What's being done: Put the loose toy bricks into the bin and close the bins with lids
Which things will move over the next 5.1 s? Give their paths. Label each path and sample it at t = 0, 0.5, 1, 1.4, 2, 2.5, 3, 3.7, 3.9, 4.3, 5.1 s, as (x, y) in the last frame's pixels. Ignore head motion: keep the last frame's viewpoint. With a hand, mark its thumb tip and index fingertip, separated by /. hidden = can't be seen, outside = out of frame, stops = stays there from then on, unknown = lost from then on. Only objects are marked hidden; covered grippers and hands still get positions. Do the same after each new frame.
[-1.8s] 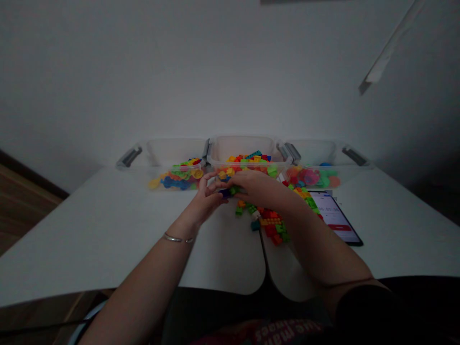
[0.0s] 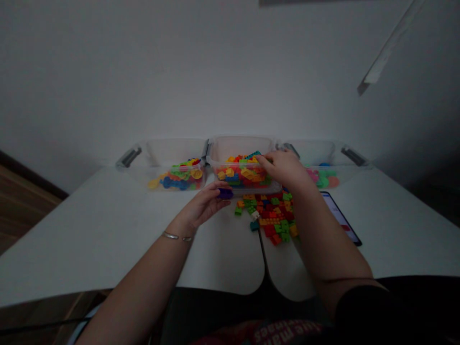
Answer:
purple brick: (225, 194) (228, 195) (231, 191) (233, 192) (272, 145) (275, 154) hidden hidden hidden hidden hidden
small lime green brick: (238, 211) (238, 211) (238, 211) (238, 211) (238, 211) (238, 211) (238, 211) (234, 211) (233, 210) (234, 197) (235, 195)
left hand: (223, 192)/(227, 186) (226, 195)/(228, 189) (228, 194)/(227, 186) (229, 196)/(228, 189) (234, 207)/(229, 196) (233, 208)/(237, 200) (234, 213)/(241, 208) (230, 215)/(236, 211) (231, 213)/(235, 209) (232, 199)/(230, 190) (233, 199)/(232, 189)
right hand: (257, 157)/(260, 165) (249, 165)/(244, 160) (230, 196)/(223, 193) (230, 200)/(224, 196) (273, 145)/(268, 134) (269, 155)/(265, 156) (263, 155)/(264, 162) (259, 150)/(256, 154) (254, 155)/(250, 159) (236, 183)/(231, 185) (235, 200)/(228, 200)

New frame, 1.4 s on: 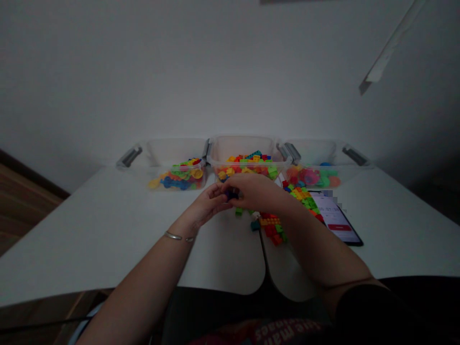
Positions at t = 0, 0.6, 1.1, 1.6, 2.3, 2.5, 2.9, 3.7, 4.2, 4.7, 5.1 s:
purple brick: (232, 193) (271, 145) (275, 154) hidden hidden hidden hidden hidden hidden hidden hidden
small lime green brick: (239, 211) (239, 211) (239, 211) (239, 211) (233, 212) (232, 211) (233, 198) (233, 196) (257, 155) (270, 160) hidden
left hand: (228, 196)/(227, 190) (233, 207)/(228, 196) (232, 209)/(237, 200) (233, 213)/(241, 208) (229, 215)/(235, 211) (230, 213)/(234, 210) (231, 200)/(229, 190) (232, 200)/(231, 190) (226, 199)/(234, 199) (231, 209)/(246, 206) (232, 211)/(239, 209)
right hand: (229, 200)/(223, 196) (272, 145)/(267, 134) (269, 156)/(264, 156) (262, 155)/(264, 162) (258, 151)/(255, 155) (253, 155)/(249, 160) (235, 184)/(230, 185) (234, 200)/(227, 201) (261, 158)/(254, 149) (272, 158)/(267, 157) (272, 159)/(267, 161)

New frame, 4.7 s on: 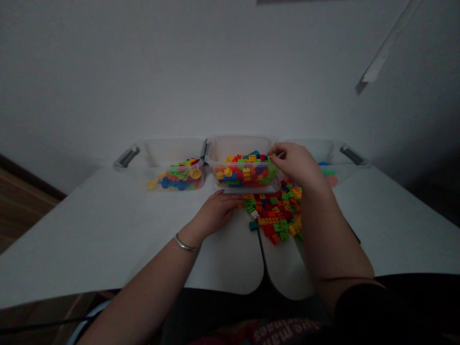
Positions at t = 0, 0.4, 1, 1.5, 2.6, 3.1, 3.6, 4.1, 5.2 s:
small orange-yellow brick: (238, 203) (236, 203) (233, 203) (230, 196) (233, 194) (267, 142) hidden hidden hidden
flat orange-yellow brick: (248, 196) (248, 196) (248, 196) (248, 196) (248, 196) (248, 196) (248, 196) hidden (228, 198)
lime green brick: hidden hidden hidden hidden hidden (249, 203) (249, 203) hidden (226, 205)
left hand: (232, 208)/(247, 205) (233, 210)/(240, 208) (235, 206)/(233, 200) (231, 193)/(225, 187) (233, 196)/(231, 186) (233, 198)/(231, 192) (232, 201)/(235, 198) (251, 218)/(258, 203) (229, 210)/(231, 195)
right hand: (273, 157)/(267, 156) (273, 158)/(268, 160) (266, 150)/(261, 150) (233, 184)/(230, 179) (233, 196)/(229, 194) (267, 147)/(264, 132) (266, 151)/(261, 151) (256, 153)/(257, 158) (238, 181)/(233, 184)

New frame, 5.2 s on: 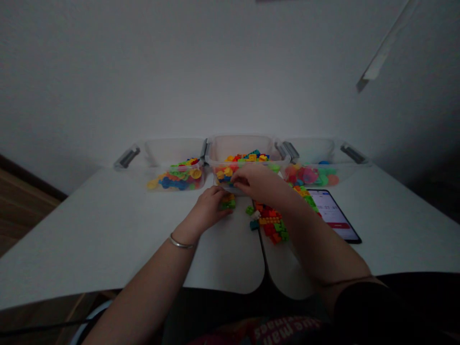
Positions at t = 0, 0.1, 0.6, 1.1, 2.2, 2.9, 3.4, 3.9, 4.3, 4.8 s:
flat orange-yellow brick: (226, 198) (226, 198) hidden hidden (265, 150) hidden hidden hidden hidden hidden
small lime green brick: (233, 203) (233, 203) (234, 203) (235, 206) (233, 208) (230, 199) (226, 189) (229, 190) (234, 180) (262, 155)
left hand: (228, 210)/(230, 196) (227, 209)/(229, 195) (225, 209)/(226, 197) (231, 211)/(236, 203) (228, 211)/(234, 203) (226, 203)/(230, 196) (228, 191)/(220, 179) (229, 193)/(224, 179) (228, 193)/(225, 183) (226, 200)/(225, 195)
right hand: (236, 182)/(231, 184) (237, 188)/(232, 190) (238, 197)/(235, 200) (241, 194)/(240, 198) (266, 151)/(258, 150) (247, 165)/(252, 162) (240, 172)/(232, 169) (227, 197)/(220, 190) (233, 184)/(221, 179) (261, 156)/(256, 152)

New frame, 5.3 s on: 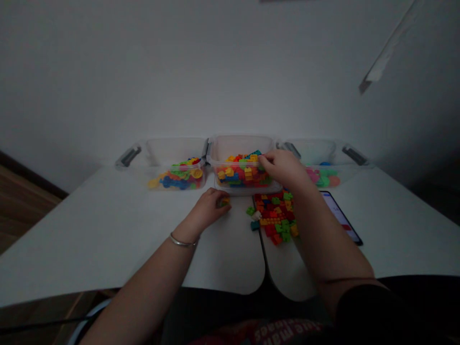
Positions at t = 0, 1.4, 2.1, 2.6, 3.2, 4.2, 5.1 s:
small orange-yellow brick: (225, 200) (226, 190) (238, 186) (257, 157) hidden hidden hidden
lime green brick: (221, 204) hidden (226, 205) (225, 201) (225, 196) (233, 197) (248, 162)
left hand: (229, 206)/(230, 199) (233, 193)/(228, 191) (235, 200)/(229, 195) (231, 202)/(224, 197) (228, 201)/(226, 192) (232, 201)/(228, 184) (232, 204)/(228, 185)
right hand: (259, 157)/(261, 168) (232, 198)/(223, 193) (238, 191)/(232, 189) (257, 159)/(250, 157) (252, 158)/(255, 163) (233, 200)/(221, 197) (254, 165)/(248, 158)

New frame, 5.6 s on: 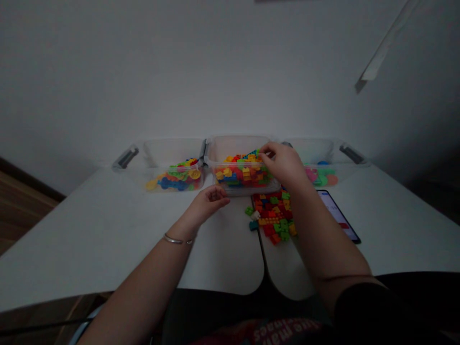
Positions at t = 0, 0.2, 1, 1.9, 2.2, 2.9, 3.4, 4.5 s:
small white brick: (256, 215) (256, 215) (255, 214) (240, 202) (234, 198) (243, 165) (260, 157) (265, 154)
small lime green brick: (248, 211) (248, 211) hidden (231, 206) (232, 205) (230, 201) (229, 199) (229, 192)
left hand: (232, 202)/(224, 198) (233, 204)/(230, 200) (248, 231)/(262, 221) (232, 210)/(238, 207) (237, 201)/(230, 188) (231, 198)/(229, 184) (229, 197)/(227, 183) (228, 191)/(226, 178)
right hand: (262, 155)/(259, 155) (261, 154)/(260, 161) (259, 154)/(257, 149) (239, 197)/(235, 201) (237, 196)/(230, 194) (246, 168)/(239, 161) (261, 155)/(257, 154) (230, 185)/(222, 178)

